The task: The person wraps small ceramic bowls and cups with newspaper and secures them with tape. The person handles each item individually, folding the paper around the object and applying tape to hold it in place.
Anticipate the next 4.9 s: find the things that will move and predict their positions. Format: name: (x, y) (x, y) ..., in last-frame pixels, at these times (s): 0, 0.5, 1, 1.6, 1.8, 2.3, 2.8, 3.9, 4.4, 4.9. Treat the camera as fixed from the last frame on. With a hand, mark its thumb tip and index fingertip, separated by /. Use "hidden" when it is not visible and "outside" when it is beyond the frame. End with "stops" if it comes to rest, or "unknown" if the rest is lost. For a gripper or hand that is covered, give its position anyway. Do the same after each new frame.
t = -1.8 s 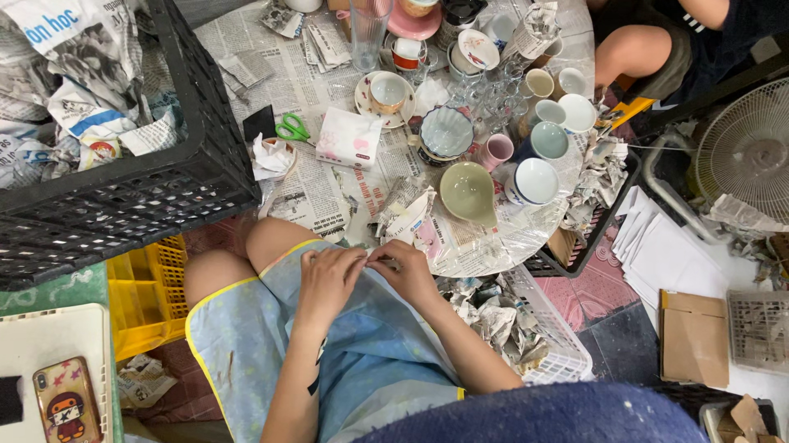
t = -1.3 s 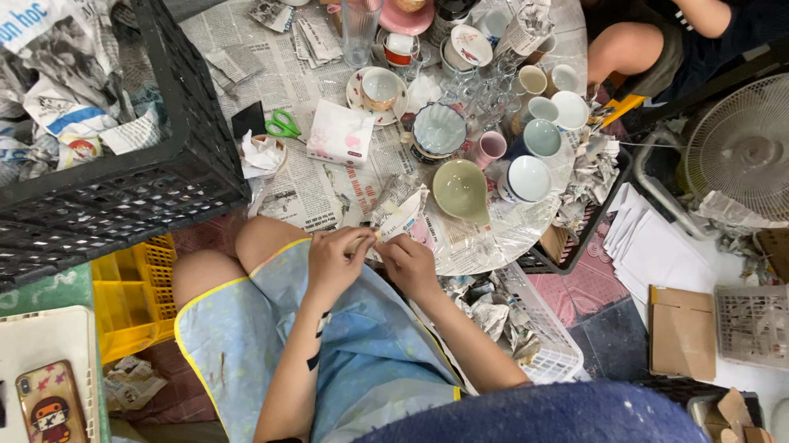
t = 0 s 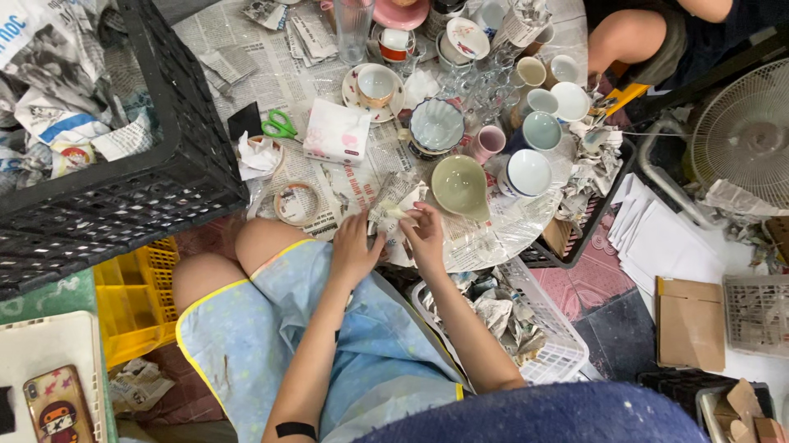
newspaper-wrapped small bowl: (396, 207) (396, 203) (397, 200) (398, 197) (400, 199) (401, 196) (404, 198) (408, 191) stops
left hand: (382, 233)/(364, 209) (379, 224)/(372, 225) (395, 235)/(379, 211) (389, 232)/(384, 218) (391, 243)/(390, 230) (386, 230)/(385, 222) (389, 220)/(386, 220) (401, 225)/(392, 218) (398, 217)/(419, 200) (411, 219)/(420, 204)
right hand: (403, 223)/(415, 203) (398, 223)/(402, 209) (405, 216)/(406, 206) (398, 221)/(412, 208) (391, 229)/(406, 225) (390, 225)/(402, 226) (403, 228)/(418, 220) (419, 221)/(430, 213) (418, 230)/(431, 222) (428, 217)/(441, 205)

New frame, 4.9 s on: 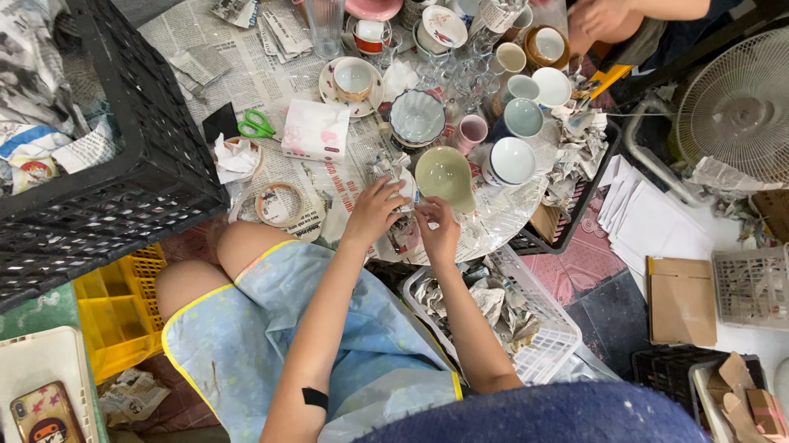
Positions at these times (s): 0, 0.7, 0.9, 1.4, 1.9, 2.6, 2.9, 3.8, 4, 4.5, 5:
newspaper-wrapped small bowl: (394, 183) (395, 186) (394, 186) (395, 185) (396, 186) (390, 192) (388, 190) (369, 194) (367, 199) (364, 210) (362, 211)
left hand: (400, 216)/(408, 201) (400, 215)/(404, 204) (403, 214)/(403, 205) (385, 214)/(404, 202) (385, 217)/(402, 203) (379, 225)/(391, 203) (367, 216)/(382, 190) (372, 218)/(353, 188) (368, 223)/(352, 200) (359, 225)/(361, 203) (352, 231)/(357, 210)
right hand: (417, 213)/(429, 200) (400, 222)/(419, 215) (404, 218)/(423, 213) (409, 222)/(436, 200) (418, 208)/(425, 202) (405, 212)/(409, 207) (403, 212)/(408, 205) (385, 213)/(392, 189) (381, 222)/(381, 206) (374, 229)/(375, 215) (375, 227)/(369, 201)

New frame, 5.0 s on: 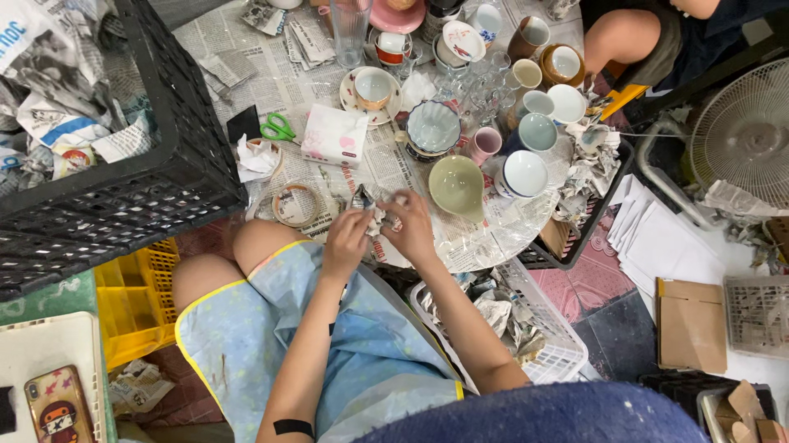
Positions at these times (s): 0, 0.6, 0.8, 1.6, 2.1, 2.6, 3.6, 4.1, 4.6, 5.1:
newspaper-wrapped small bowl: (374, 213) (364, 220) (361, 218) (362, 213) (356, 216) (349, 218) (351, 219) (348, 220) (346, 221) (351, 215)
roll of clear tape: (295, 204) (295, 204) (295, 204) (295, 204) (295, 204) (306, 192) (321, 206) (283, 201) (314, 216) (309, 207)
left hand: (363, 232)/(369, 212) (366, 231)/(358, 220) (364, 223)/(354, 217) (363, 215)/(355, 203) (364, 218)/(355, 203) (319, 208)/(311, 204) (337, 229)/(331, 224) (303, 204)/(296, 206) (322, 212)/(319, 205) (328, 216)/(314, 194)
right hand: (385, 229)/(381, 203) (377, 224)/(364, 200) (371, 220)/(367, 205) (368, 211)/(375, 196) (368, 183)/(363, 180) (344, 200)/(341, 179) (347, 193)/(343, 190) (339, 202)/(335, 203) (336, 211)/(337, 173) (343, 208)/(342, 203)

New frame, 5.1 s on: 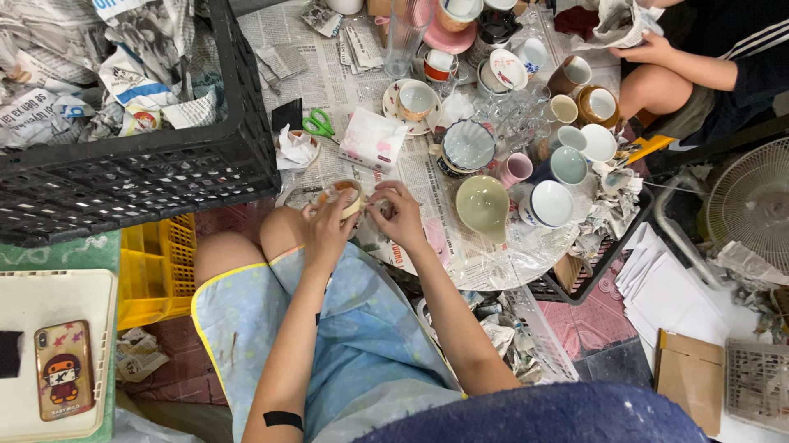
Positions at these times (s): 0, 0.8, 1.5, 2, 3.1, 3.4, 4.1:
newspaper-wrapped small bowl: (381, 215) (374, 221) (371, 216) (368, 193) (397, 211) (398, 205) (398, 219)
left hand: (359, 212)/(350, 189) (362, 212)/(363, 198) (362, 194)/(361, 190) (364, 182)/(367, 181) (397, 213)/(395, 208) (403, 213)/(403, 185) (403, 221)/(392, 206)
right hand: (374, 207)/(374, 202) (368, 210)/(370, 204) (375, 203)/(373, 197) (376, 184)/(378, 179) (427, 187)/(430, 175) (426, 189)/(428, 176) (415, 235)/(427, 208)

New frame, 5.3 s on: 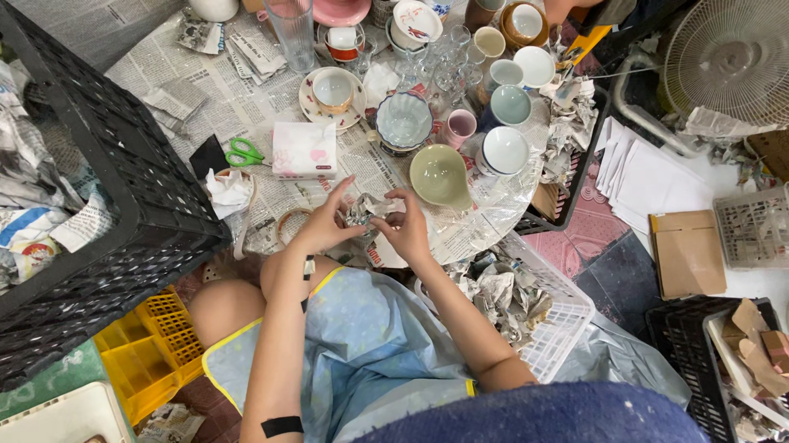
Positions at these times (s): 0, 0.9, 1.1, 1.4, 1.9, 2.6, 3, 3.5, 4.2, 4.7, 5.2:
newspaper-wrapped small bowl: (366, 214) (372, 227) (373, 228) (369, 225) (363, 222) (374, 222) (399, 219) (450, 147) (546, 44) outside outside
left hand: (363, 233)/(351, 182) (367, 239)/(364, 225) (366, 239)/(371, 213) (368, 234)/(361, 220) (370, 239)/(365, 223) (369, 252)/(363, 206) (382, 257)/(386, 212) (418, 164)/(415, 148) (410, 146)/(408, 133) (413, 143)/(411, 138) (408, 140)/(401, 135)
right hand: (372, 220)/(390, 196) (376, 232)/(380, 205) (378, 230)/(380, 204) (380, 233)/(383, 216) (373, 215)/(383, 201) (384, 212)/(384, 207) (393, 223)/(390, 208) (455, 187)/(439, 154) (535, 82)/(529, 78) outside outside

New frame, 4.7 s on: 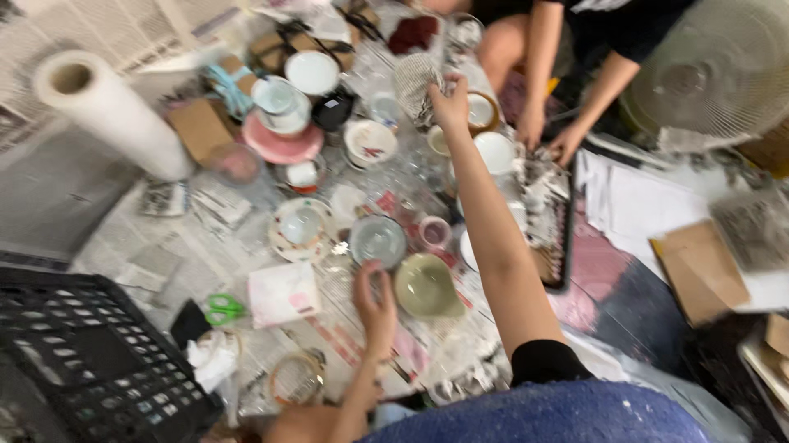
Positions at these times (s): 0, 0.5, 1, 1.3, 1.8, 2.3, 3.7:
newspaper-wrapped small bowl: (419, 85) (330, 64) (335, 59) (339, 68) (300, 124) stops
white and pink tissue pack: (284, 293) (284, 293) (284, 293) (284, 293) (257, 293) (275, 292) (272, 321)
small white and tan cup: (300, 224) (300, 224) (300, 224) (300, 224) (300, 224) (300, 224) (208, 274)
crumpled white tissue: (213, 358) (213, 358) (213, 358) (213, 358) (213, 358) (196, 355) (202, 359)
left hand: (383, 274)/(379, 267) (376, 270)/(368, 266) (358, 260)/(355, 258) (329, 254)/(325, 251) (249, 326)/(235, 313) (221, 363)/(211, 348) (190, 363)/(175, 358)
right hand: (433, 91)/(448, 84) (354, 54)/(371, 44) (363, 69)/(368, 51) (372, 78)/(381, 47) (287, 304)/(267, 278) (281, 348)/(260, 325) (231, 291)/(228, 284)

